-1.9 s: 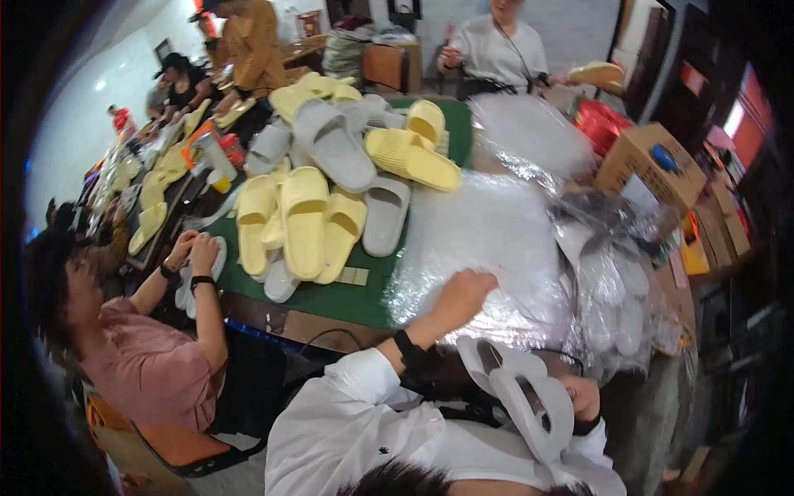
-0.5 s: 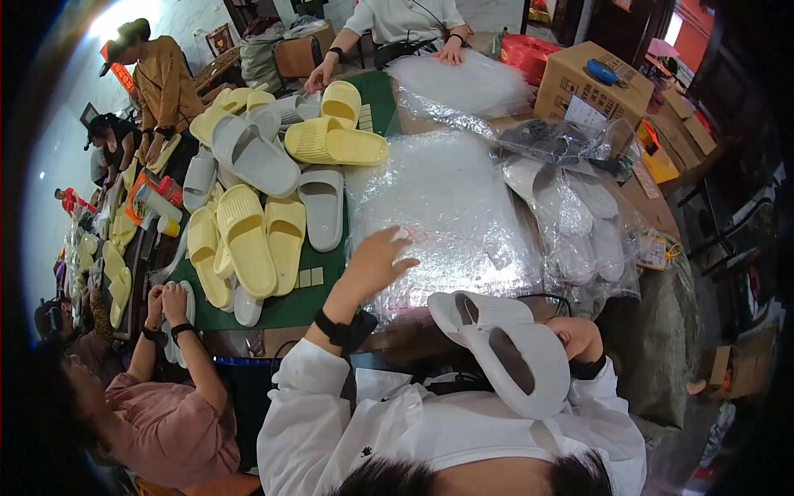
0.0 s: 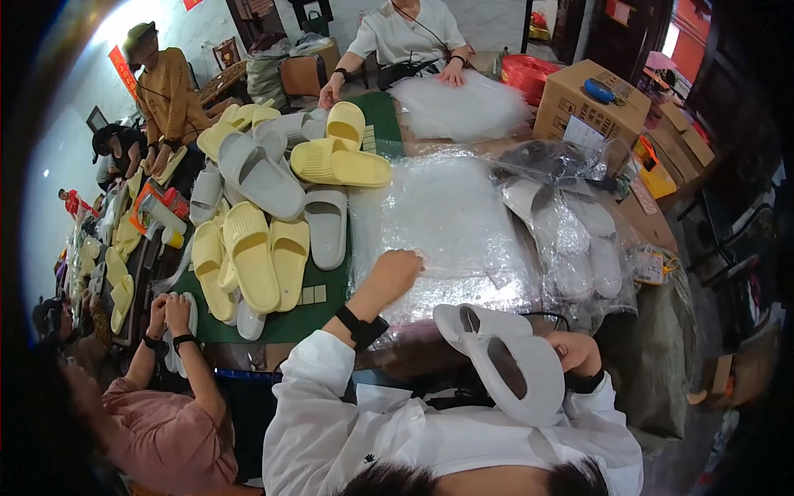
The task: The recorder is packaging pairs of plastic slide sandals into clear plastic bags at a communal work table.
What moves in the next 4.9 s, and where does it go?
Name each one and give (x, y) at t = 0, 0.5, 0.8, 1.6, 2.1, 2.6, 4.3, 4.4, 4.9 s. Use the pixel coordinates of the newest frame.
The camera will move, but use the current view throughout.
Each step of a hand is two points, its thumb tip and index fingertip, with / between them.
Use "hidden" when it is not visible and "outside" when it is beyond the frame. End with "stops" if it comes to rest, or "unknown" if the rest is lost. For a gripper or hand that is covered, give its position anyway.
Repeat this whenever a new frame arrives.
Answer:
pair of grey slide sandals: (502, 357) (493, 357) (492, 357) (470, 335) (481, 334) (479, 316) (476, 230) (473, 228) (461, 248)
clear plastic bag: (444, 242) (454, 261) (457, 262) (437, 238) (429, 236) (434, 235) (468, 218) (466, 216) (459, 242)
left hand: (418, 269)/(412, 268) (431, 251)/(430, 248) (431, 256)/(430, 252) (430, 284)/(431, 273) (429, 283)/(434, 273) (430, 264)/(432, 254) (461, 302)/(431, 272) (464, 305)/(437, 276) (455, 308)/(437, 285)
right hand: (555, 380)/(524, 363) (548, 382)/(519, 365) (544, 382)/(516, 365) (512, 357)/(491, 340) (518, 352)/(498, 335) (505, 332)/(494, 315) (467, 252)/(477, 240) (464, 250)/(475, 237) (467, 319)/(463, 294)

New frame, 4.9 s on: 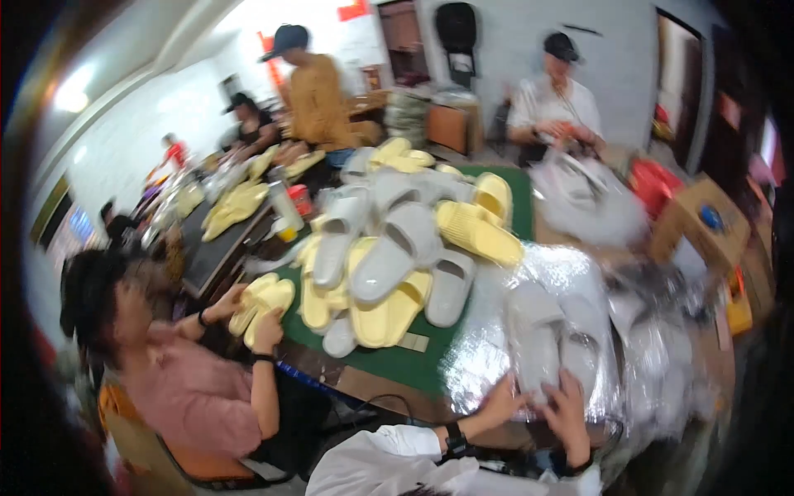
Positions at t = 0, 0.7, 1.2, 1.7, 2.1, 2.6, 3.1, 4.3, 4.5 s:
pair of grey slide sandals: (556, 341) (548, 311) (548, 318) (595, 416) hidden (639, 470) hidden hidden hidden
clear plastic bag: (556, 335) (548, 325) (551, 333) (590, 420) hidden (639, 470) hidden hidden hidden
bagged pair of black sandals: (648, 285) (648, 285) (648, 285) (648, 285) (648, 285) (648, 285) (659, 278) (637, 330) (644, 418)
left hand: (532, 393)/(524, 368) (514, 391)/(508, 362) (498, 373)/(504, 354) (552, 483)/(601, 457) (576, 482)/(609, 479) (574, 478)/(604, 475) (588, 469)/(606, 466) (560, 485)/(559, 479) (561, 486)/(567, 485)
right hand: (539, 406)/(545, 383) (528, 396)/(547, 377) (516, 405)/(541, 380) (631, 443)/(666, 416) unknown

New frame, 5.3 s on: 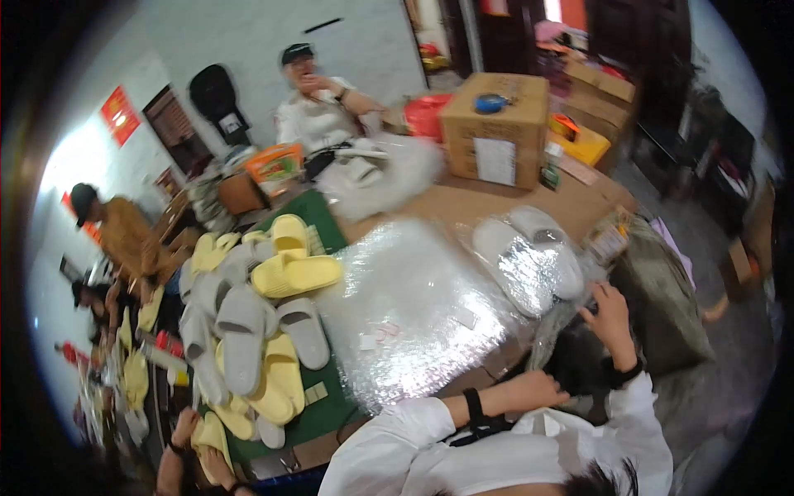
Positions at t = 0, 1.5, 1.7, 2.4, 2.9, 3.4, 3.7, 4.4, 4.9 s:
bagged pair of pale grey sandals: (527, 260) (590, 350) (593, 345) (594, 324) hidden hidden hidden hidden hidden
left hand: (548, 399)/(556, 394) (564, 389)/(559, 386) (558, 392)/(555, 388) (552, 394)/(548, 387) (440, 381)/(433, 354) (417, 385)/(399, 364) (420, 384)/(400, 365) (387, 396)/(363, 374) (371, 408)/(351, 396)
right hand: (583, 314)/(591, 286) (590, 347)/(590, 341) (586, 341)/(575, 350) (576, 325)/(569, 325) (527, 310)/(516, 290) (423, 379)/(411, 351) (426, 382)/(412, 353) (367, 362)/(340, 325) (237, 321)/(226, 295)

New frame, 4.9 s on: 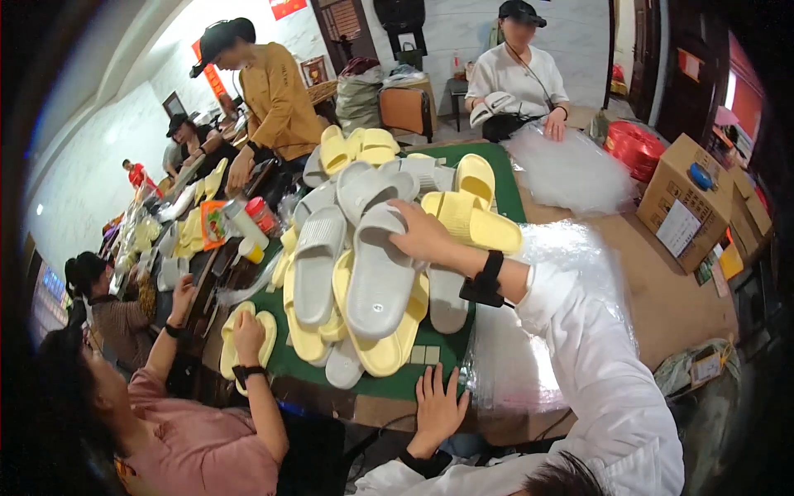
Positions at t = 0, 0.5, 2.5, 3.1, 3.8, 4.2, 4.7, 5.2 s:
pair of grey slide sandals: (360, 267) (455, 116) hidden hidden hidden hidden hidden hidden
pair of yellow slide sandals: (391, 329) (391, 329) (463, 164) (483, 155) stops
pair of yellow slide sandals: (248, 345) (248, 345) (248, 345) (248, 345) (360, 252) (365, 251) (544, 208) (601, 348)
clear plastic bag: hidden hidden hidden hidden (552, 322) (552, 322) (616, 329) (639, 331)
left hand: (466, 393)/(455, 370) (469, 399)/(458, 375) (467, 398)/(454, 375) (471, 393)/(460, 369) (471, 388)/(458, 365) (472, 388)/(460, 366) (474, 392)/(474, 371) (537, 408)/(553, 390)
right hand: (394, 234)/(394, 200) (483, 105)/(495, 116) (471, 126)/(472, 118) (408, 197)/(410, 174) (333, 295)/(336, 267) (350, 250)/(358, 221) (522, 285)/(539, 196) (577, 326)/(582, 299)

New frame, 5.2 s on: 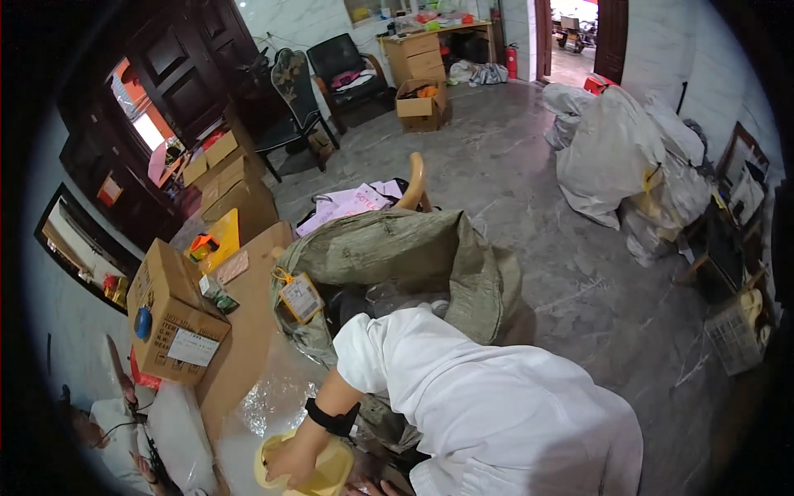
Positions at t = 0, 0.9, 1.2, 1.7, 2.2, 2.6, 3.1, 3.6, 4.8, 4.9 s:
pair of yellow slide sandals: (304, 465) (309, 467) (311, 455) (311, 478) (237, 424) (315, 468) (313, 458) (315, 484) (245, 433) (249, 433)
clear plastic bag: (283, 403) (288, 435) (307, 424) (314, 463) (316, 463) (310, 457) (310, 457) (310, 457) (324, 461) (325, 462)
left hand: (386, 480)/(364, 475) (389, 483)/(360, 482) (392, 474)/(367, 470) (387, 461)/(365, 462) (391, 476)/(377, 476) outside (429, 484)/(427, 479) (320, 390)/(321, 380) (350, 485)/(322, 480) (353, 484)/(326, 481)
right hand: (294, 492)/(273, 484) (353, 486)/(332, 485) (352, 469)/(334, 468) (324, 460)/(304, 460) (277, 390)/(259, 372) (313, 423)/(298, 418) (326, 452)/(322, 453) outside/(311, 494) (285, 408)/(276, 414) (288, 407)/(277, 410)

